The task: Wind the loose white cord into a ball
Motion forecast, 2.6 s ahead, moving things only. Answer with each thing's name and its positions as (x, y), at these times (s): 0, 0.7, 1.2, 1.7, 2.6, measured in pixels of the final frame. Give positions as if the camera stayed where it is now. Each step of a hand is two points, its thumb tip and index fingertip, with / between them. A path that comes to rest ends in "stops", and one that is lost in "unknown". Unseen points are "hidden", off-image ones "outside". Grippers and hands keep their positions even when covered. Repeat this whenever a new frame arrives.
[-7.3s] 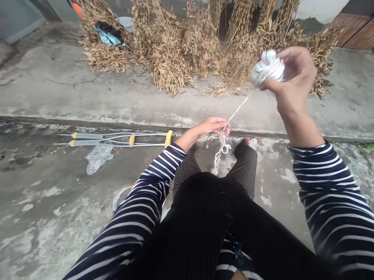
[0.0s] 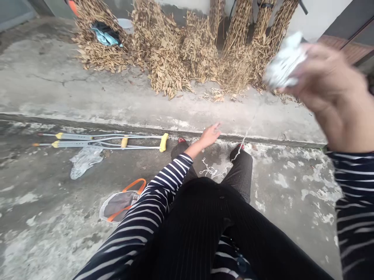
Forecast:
ball of white cord with loose tail: hidden (243, 118) (226, 141) (246, 119) (240, 134)
left hand: (221, 134)/(222, 126) (231, 143)/(227, 151) (226, 120)/(221, 128) (226, 146)/(224, 153) (227, 136)/(227, 142)

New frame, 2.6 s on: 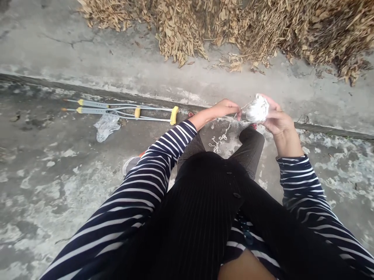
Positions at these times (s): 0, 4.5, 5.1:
ball of white cord with loose tail: (257, 109) outside (287, 62)
left hand: (241, 110)/(240, 118) (223, 110)/(224, 106) (274, 81)/(270, 92)
right hand: (260, 116)/(255, 100) outside (289, 71)/(289, 57)

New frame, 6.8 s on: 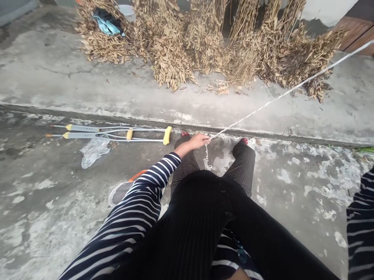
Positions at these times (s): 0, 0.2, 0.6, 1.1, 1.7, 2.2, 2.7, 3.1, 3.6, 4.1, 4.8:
ball of white cord with loose tail: hidden hidden (257, 87) (275, 94) (263, 96) (231, 134) (235, 130) (280, 74) (253, 101) (241, 121) (241, 129)
left hand: (212, 142)/(212, 142) (225, 129)/(228, 122) (249, 105)/(248, 111) (226, 134)/(225, 140) (223, 140)/(218, 146) (231, 123)/(228, 130) (230, 132)/(226, 137) (233, 124)/(230, 130) (233, 131)/(227, 138) (234, 123)/(233, 131) (230, 130)/(227, 135)

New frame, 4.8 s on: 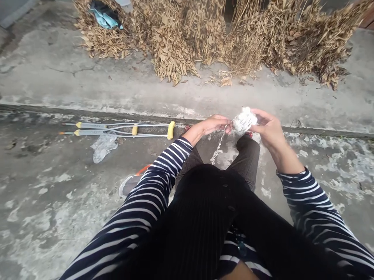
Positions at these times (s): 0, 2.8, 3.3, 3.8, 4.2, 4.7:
ball of white cord with loose tail: (245, 121) hidden hidden hidden (255, 60) (268, 79)
left hand: (233, 122)/(230, 128) (252, 138)/(248, 127) (212, 130)/(211, 130) (242, 82)/(243, 74) (246, 93)/(243, 102) (216, 143)/(213, 148)

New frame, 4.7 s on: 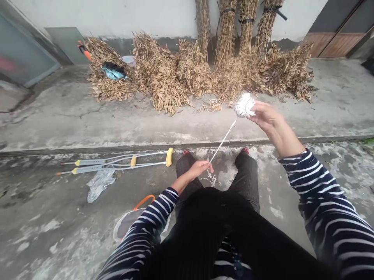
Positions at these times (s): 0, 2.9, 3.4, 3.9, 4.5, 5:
ball of white cord with loose tail: (245, 106) hidden hidden (252, 40) (226, 113) (218, 141)
left hand: (212, 164)/(211, 169) (215, 140)/(216, 142) (223, 135)/(222, 137) (220, 146)/(220, 144) (224, 145)/(224, 151) (215, 127)/(215, 129)

